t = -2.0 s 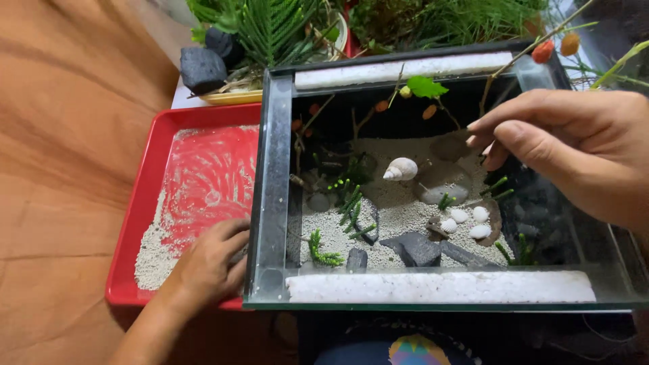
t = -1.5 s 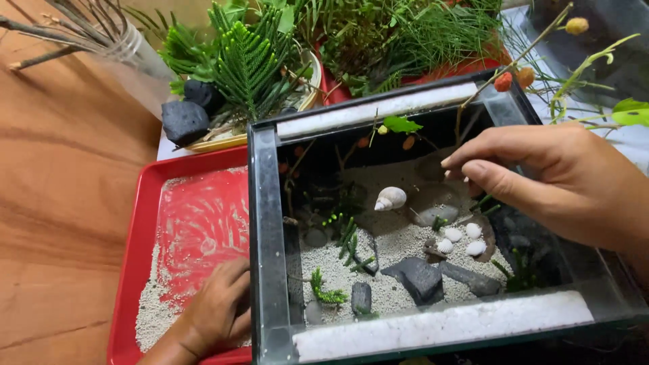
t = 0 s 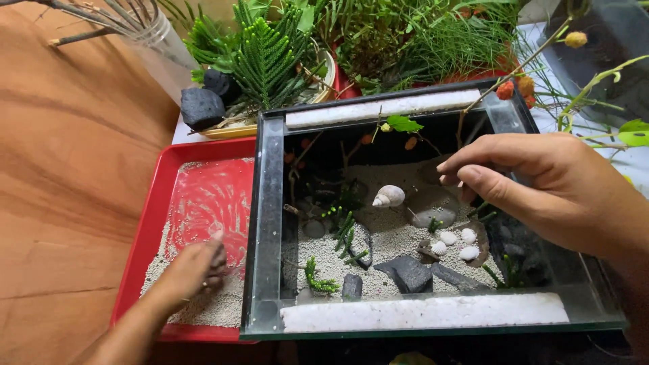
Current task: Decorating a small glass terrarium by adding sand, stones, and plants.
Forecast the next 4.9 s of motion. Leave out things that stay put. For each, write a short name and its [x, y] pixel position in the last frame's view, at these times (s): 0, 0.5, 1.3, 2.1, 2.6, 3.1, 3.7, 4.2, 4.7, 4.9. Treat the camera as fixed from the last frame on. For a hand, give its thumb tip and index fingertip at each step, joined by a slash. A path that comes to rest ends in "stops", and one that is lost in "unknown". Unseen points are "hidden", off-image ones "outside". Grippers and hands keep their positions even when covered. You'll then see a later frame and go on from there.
handful of pale coarse sand: [211, 272] [190, 270] [184, 206] hidden hidden hidden hidden hidden hidden hidden
left hand: [222, 232]/[210, 264] [204, 237]/[188, 267] [215, 172]/[171, 222] [329, 169]/[329, 179] [424, 227]/[394, 237] [325, 175]/[331, 176] [324, 175]/[332, 174] [338, 219]/[342, 224] [329, 186]/[335, 179] [336, 219]/[341, 193]
right hand: [467, 176]/[441, 176] [465, 174]/[441, 177] [469, 179]/[445, 182] [475, 174]/[448, 175] [476, 174]/[448, 176] [476, 174]/[449, 175] [479, 175]/[452, 176] stops

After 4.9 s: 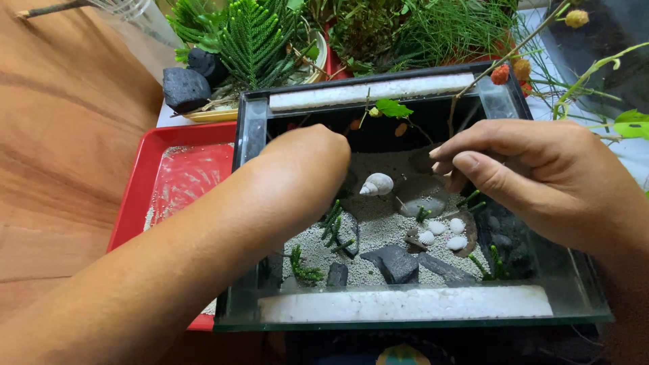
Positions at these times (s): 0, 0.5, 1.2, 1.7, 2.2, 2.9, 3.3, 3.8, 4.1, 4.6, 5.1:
left hand: [316, 207]/[323, 180] [328, 170]/[335, 176] [299, 158]/[304, 157] [325, 180]/[347, 157] [395, 214]/[346, 200] [394, 213]/[366, 205] [396, 211]/[360, 201] [377, 210]/[384, 190] [366, 189]/[391, 164] [349, 190]/[394, 147] [171, 220]/[178, 205]
right hand: [463, 164]/[434, 161] [460, 163]/[434, 162] [456, 164]/[432, 161] [444, 174]/[427, 168] [447, 169]/[428, 172] [441, 170]/[425, 173] [432, 180]/[422, 181] [454, 169]/[443, 158] [448, 194]/[483, 200] [441, 186]/[437, 180] [442, 180]/[435, 179]

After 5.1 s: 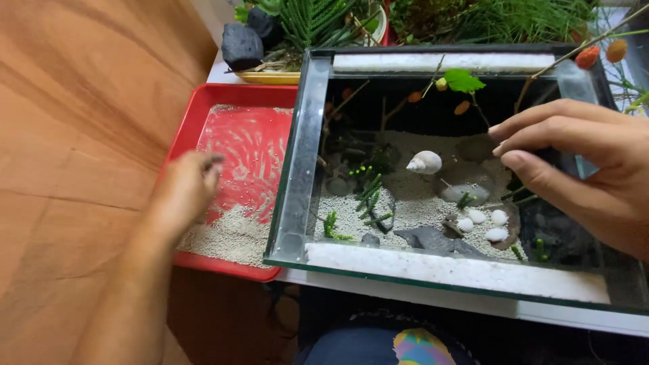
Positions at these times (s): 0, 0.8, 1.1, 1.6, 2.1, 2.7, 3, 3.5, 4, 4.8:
handful of pale coarse sand: [228, 236] [228, 236] [228, 236] [228, 236] [228, 236] [266, 222] [259, 214] [267, 159] hidden hidden
left hand: [215, 172]/[223, 159] [256, 226]/[261, 214] [251, 240]/[259, 223] [259, 231]/[248, 221] [272, 219]/[260, 221] [244, 180]/[226, 206] [250, 187]/[232, 209] [229, 142]/[204, 171] [472, 144]/[427, 174] [384, 135]/[385, 142]
right hand: [508, 154]/[499, 154] [507, 163]/[498, 160] [502, 166]/[494, 159] [494, 169]/[490, 164] [498, 173]/[492, 177] [494, 172]/[489, 173] [492, 173]/[488, 172] [491, 176]/[490, 179] [498, 180]/[493, 176] [512, 170]/[507, 169]

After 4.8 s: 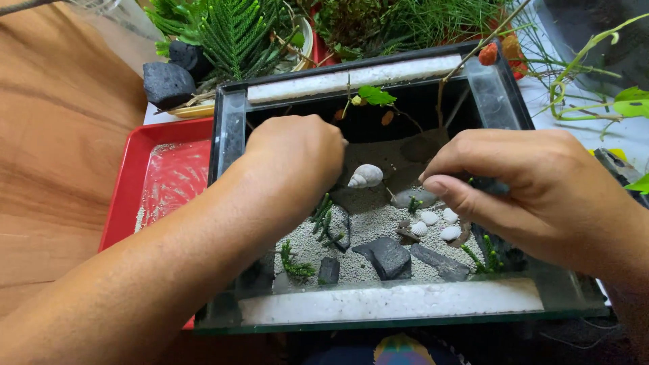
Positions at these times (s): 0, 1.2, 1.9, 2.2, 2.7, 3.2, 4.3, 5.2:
left hand: [319, 158]/[324, 163] [295, 146]/[301, 142] [292, 139]/[301, 141] [297, 186]/[307, 168] [313, 145]/[321, 150] [277, 152]/[292, 154] [306, 151]/[321, 154] [346, 182]/[360, 166]
right hand: [432, 189]/[430, 186] [432, 188]/[430, 184] [433, 187]/[432, 186] [433, 185]/[430, 185] [433, 187]/[433, 186] [437, 180]/[434, 181] [436, 165]/[437, 170] [455, 143]/[450, 146]

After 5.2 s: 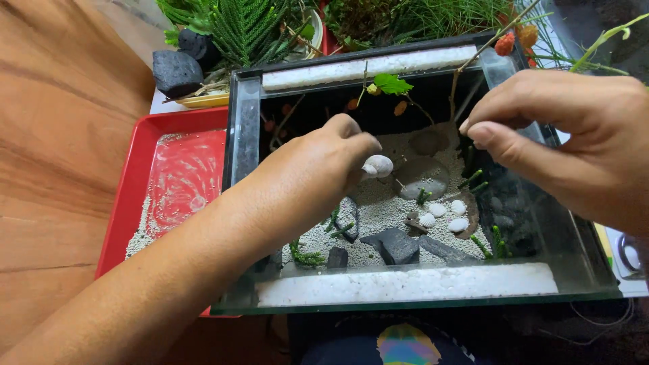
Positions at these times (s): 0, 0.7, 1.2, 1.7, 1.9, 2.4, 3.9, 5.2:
left hand: [359, 170]/[373, 155] [339, 180]/[402, 128] [371, 183]/[369, 184] [340, 178]/[389, 146] [376, 180]/[360, 180] [310, 158]/[338, 111] [244, 271]/[251, 243] [249, 272]/[246, 252]
right hand: [473, 129]/[467, 132] [499, 177]/[488, 162] [465, 165]/[453, 164] [482, 156]/[464, 150] [479, 161]/[463, 153] [508, 144]/[481, 137] [501, 143]/[480, 143] [498, 157]/[478, 146]

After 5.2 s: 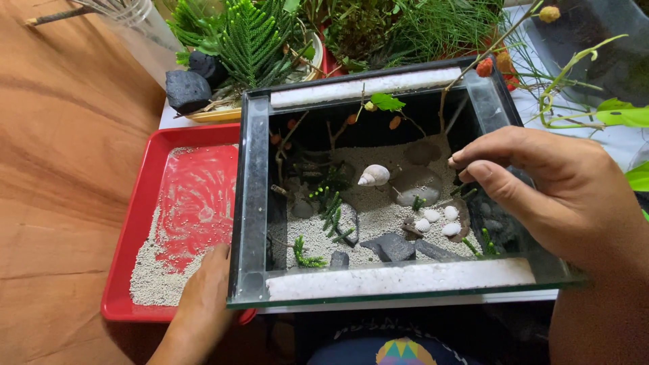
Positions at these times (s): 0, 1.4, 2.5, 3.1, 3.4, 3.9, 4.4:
handful of pale coarse sand: [157, 276] [213, 259] [149, 216] hidden hidden hidden [412, 146]
left hand: [253, 280]/[250, 261] [219, 220]/[221, 244] [173, 181]/[145, 207] [417, 197]/[377, 203] [377, 257]/[367, 262] [380, 260]/[362, 271] [412, 154]/[418, 161]
right hand: [475, 170]/[459, 161] [475, 163]/[456, 158] [462, 175]/[445, 170] [463, 174]/[448, 170] [471, 168]/[452, 169] stops

